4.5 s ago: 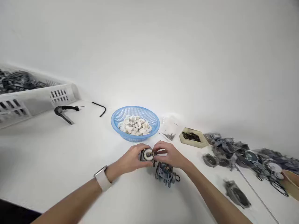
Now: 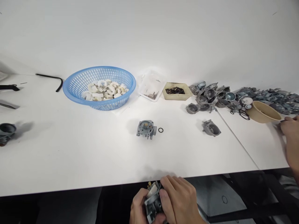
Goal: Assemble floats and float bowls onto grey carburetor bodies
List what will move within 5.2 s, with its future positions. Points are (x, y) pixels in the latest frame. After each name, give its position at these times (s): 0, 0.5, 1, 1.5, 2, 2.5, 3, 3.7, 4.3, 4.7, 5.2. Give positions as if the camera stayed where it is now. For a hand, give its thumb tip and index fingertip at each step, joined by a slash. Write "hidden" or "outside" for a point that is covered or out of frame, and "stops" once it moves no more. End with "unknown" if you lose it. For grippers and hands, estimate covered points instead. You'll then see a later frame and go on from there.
grey carburetor body with white float: (154, 204) (160, 201) (160, 199) (159, 199) (159, 196) (171, 202) (166, 154) (166, 157) (164, 157) (159, 155) (160, 158)
grey carburetor body without float: (146, 129) (146, 129) (146, 129) (146, 129) (146, 129) (146, 129) (146, 129) (146, 129) (146, 129) (145, 129) (141, 115)
right hand: (164, 185)/(161, 190) (167, 181)/(168, 190) (166, 180)/(168, 190) (166, 179)/(167, 190) (166, 179)/(167, 189) outside/(171, 171) (171, 164)/(170, 146) (171, 162)/(168, 149) (172, 158)/(169, 140) (199, 106)/(194, 103) (193, 113)/(184, 106)

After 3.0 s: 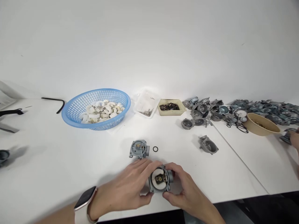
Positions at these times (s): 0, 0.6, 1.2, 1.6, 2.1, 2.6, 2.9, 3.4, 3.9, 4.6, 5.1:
grey carburetor body with white float: (160, 179) (160, 182) (158, 183) (155, 179) (154, 183) (146, 166) (149, 165) stops
grey carburetor body without float: (139, 149) (139, 149) (139, 149) (140, 149) (137, 134) stops
grey metal float bowl: (187, 124) (187, 124) (187, 124) (187, 124) (186, 125) (166, 139) (161, 154) (159, 148) (159, 153) (158, 150) (154, 150)
left hand: (149, 189)/(164, 163) (160, 191)/(164, 172) (158, 194)/(161, 172) (155, 193)/(157, 169) (154, 203)/(160, 170) (148, 178)/(155, 155) (155, 173)/(154, 156) (154, 169)/(154, 158) (154, 170)/(154, 158) (156, 172)/(153, 159) (156, 169)/(152, 160)
right hand: (166, 190)/(164, 169) (165, 189)/(161, 173) (166, 184)/(163, 162) (193, 122)/(188, 119) (189, 129)/(180, 121) (166, 136)/(158, 133) (156, 145)/(154, 151) (155, 141)/(153, 147) (156, 143)/(155, 151) (154, 146)/(151, 149) (149, 148)/(162, 154)

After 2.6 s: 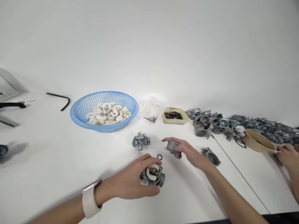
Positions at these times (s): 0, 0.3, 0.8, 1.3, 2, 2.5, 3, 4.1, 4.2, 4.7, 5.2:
grey carburetor body with white float: (152, 174) (155, 174) (155, 174) (155, 175) (156, 175) (156, 175) (157, 174) (161, 179) stops
grey metal float bowl: (173, 148) (169, 163) (168, 157) (167, 162) (167, 159) (162, 158) (163, 160) (169, 169) (169, 168) (170, 170) (173, 171)
left hand: (155, 188)/(162, 164) (161, 183)/(160, 164) (160, 178)/(160, 166) (160, 179)/(160, 166) (161, 181)/(159, 167) (162, 178)/(159, 169) (167, 179)/(159, 169) (161, 174)/(158, 176) (161, 174)/(157, 176) (161, 172)/(158, 175) (163, 174)/(159, 176)
right hand: (173, 145)/(165, 141) (164, 153)/(161, 159) (164, 149)/(161, 155) (165, 151)/(162, 159) (163, 155)/(159, 157) (157, 155)/(170, 163) (159, 156)/(169, 165) (166, 158)/(174, 170) (166, 159)/(173, 170) (166, 160)/(174, 171) (166, 193)/(173, 172)

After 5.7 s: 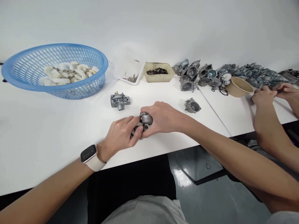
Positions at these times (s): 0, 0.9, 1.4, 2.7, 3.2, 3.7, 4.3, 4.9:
grey carburetor body with white float: (139, 129) (139, 127) (138, 128) (126, 122) (123, 121) (123, 125) stops
grey metal float bowl: (147, 119) (147, 119) (146, 118) (157, 97) (152, 92) stops
left hand: (140, 125)/(138, 128) (140, 126)/(138, 126) (140, 125)/(138, 125) (120, 106)/(130, 118) (126, 118)/(130, 116) (136, 136)/(131, 115) (133, 136)/(130, 118) (125, 134)/(129, 119)
right hand: (142, 136)/(150, 122) (141, 135)/(151, 121) (138, 136)/(150, 120) (150, 99)/(153, 93) (135, 118)/(131, 112) (129, 124)/(126, 118) (134, 125)/(125, 116) (133, 124)/(124, 116)

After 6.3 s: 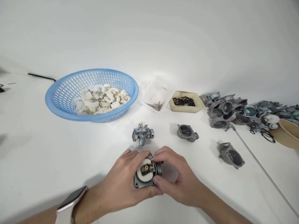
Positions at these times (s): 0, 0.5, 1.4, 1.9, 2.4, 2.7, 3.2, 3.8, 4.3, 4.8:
grey carburetor body with white float: (147, 171) (146, 175) (142, 176) (145, 177) (146, 186) (146, 187) (147, 185) (147, 186) stops
grey metal float bowl: (187, 133) (187, 133) (186, 136) (162, 157) (159, 181) (160, 182) (156, 184) (157, 185) (162, 187) (161, 190)
left hand: (160, 187)/(154, 161) (147, 188)/(154, 165) (131, 191)/(156, 165) (147, 190)/(156, 170) (149, 155)/(149, 177) (149, 153)/(143, 177) (149, 153)/(145, 175) (150, 152)/(144, 175) (151, 154)/(145, 177) (150, 153)/(147, 179)
right hand: (157, 176)/(153, 165) (158, 178)/(154, 166) (183, 136)/(181, 126) (165, 144)/(158, 144) (177, 158)/(157, 168) (178, 161)/(156, 170) (177, 160)/(154, 170) (175, 163)/(154, 169) (180, 167)/(157, 172) (177, 170)/(156, 172)

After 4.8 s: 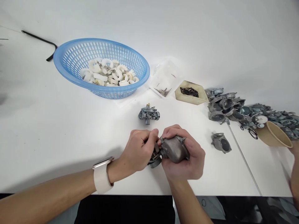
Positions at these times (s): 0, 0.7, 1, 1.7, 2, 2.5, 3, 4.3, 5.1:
grey metal float bowl: (174, 149) (173, 153) (172, 152) (171, 156) (169, 157) (176, 151) (176, 153) (190, 136) (190, 123)
left hand: (157, 129)/(152, 149) (158, 129)/(152, 150) (156, 128)/(149, 150) (157, 129)/(146, 149) (157, 128)/(144, 147) (158, 130)/(152, 150) (157, 129)/(152, 149) (159, 132)/(160, 149) (157, 132)/(159, 144)
right hand: (185, 139)/(168, 138) (186, 145)/(167, 143) (183, 144)/(167, 142) (180, 147)/(164, 145) (177, 149)/(163, 149) (188, 144)/(170, 141) (186, 144)/(169, 143) (197, 125)/(181, 127) (162, 160)/(161, 155)

